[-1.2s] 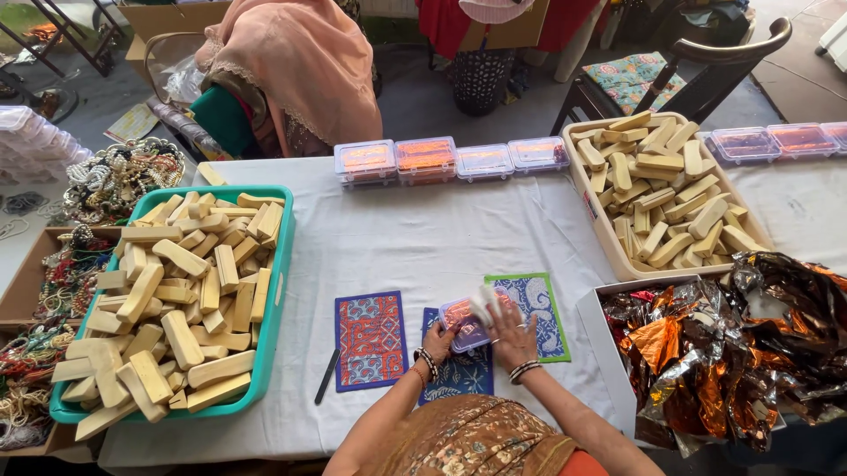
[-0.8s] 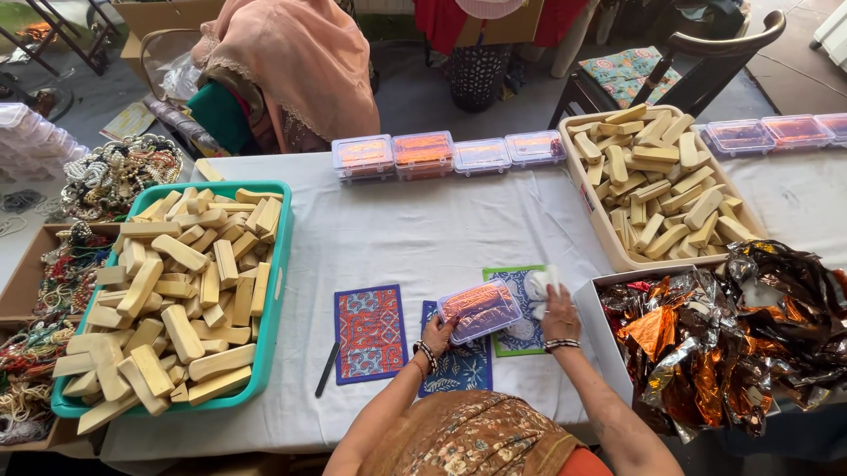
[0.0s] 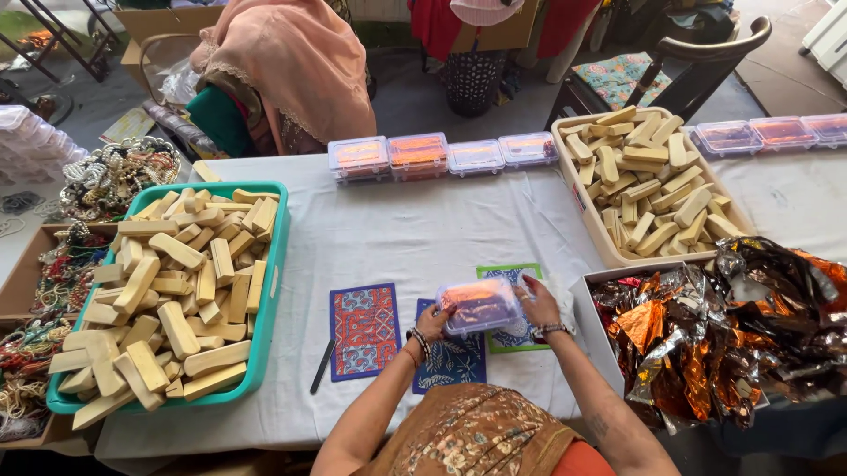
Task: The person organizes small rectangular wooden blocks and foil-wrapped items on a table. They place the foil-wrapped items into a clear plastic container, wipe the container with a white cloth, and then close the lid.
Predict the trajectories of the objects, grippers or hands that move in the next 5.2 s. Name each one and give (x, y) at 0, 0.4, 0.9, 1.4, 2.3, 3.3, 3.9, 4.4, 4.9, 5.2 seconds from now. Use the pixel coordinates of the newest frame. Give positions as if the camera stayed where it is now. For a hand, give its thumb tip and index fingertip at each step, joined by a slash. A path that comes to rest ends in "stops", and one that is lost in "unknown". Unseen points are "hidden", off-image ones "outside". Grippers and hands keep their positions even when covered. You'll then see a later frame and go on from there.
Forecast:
clear plastic container with foil items: (479, 305) (478, 258) (477, 241) (470, 252) (476, 289) (452, 296) (450, 294) (477, 265) (516, 211) (497, 250)
left hand: (456, 306)/(451, 311) (444, 252)/(445, 256) (449, 245)/(431, 221) (432, 242)/(428, 227) (453, 304)/(458, 280) (420, 297)/(415, 283) (420, 296)/(407, 275) (423, 273)/(421, 266) (443, 314)/(432, 293) (439, 328)/(438, 307)
right hand: (515, 288)/(524, 275) (513, 258)/(514, 248) (519, 238)/(522, 224) (497, 282)/(494, 258) (502, 311)/(504, 271) (524, 284)/(526, 225) (491, 282)/(494, 275) (514, 270)/(517, 265) (561, 228)/(552, 230) (536, 252)/(531, 253)

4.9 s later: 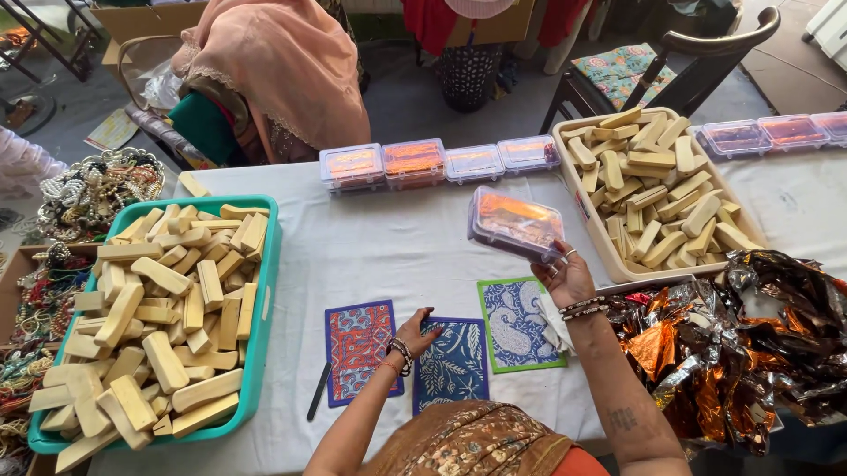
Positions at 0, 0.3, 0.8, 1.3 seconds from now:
clear plastic container with foil items: (516, 223) (497, 263) (506, 291) (505, 224)
right hand: (562, 242)/(553, 242) (537, 264)/(532, 265) (537, 292)/(540, 292) (538, 229)/(536, 231)

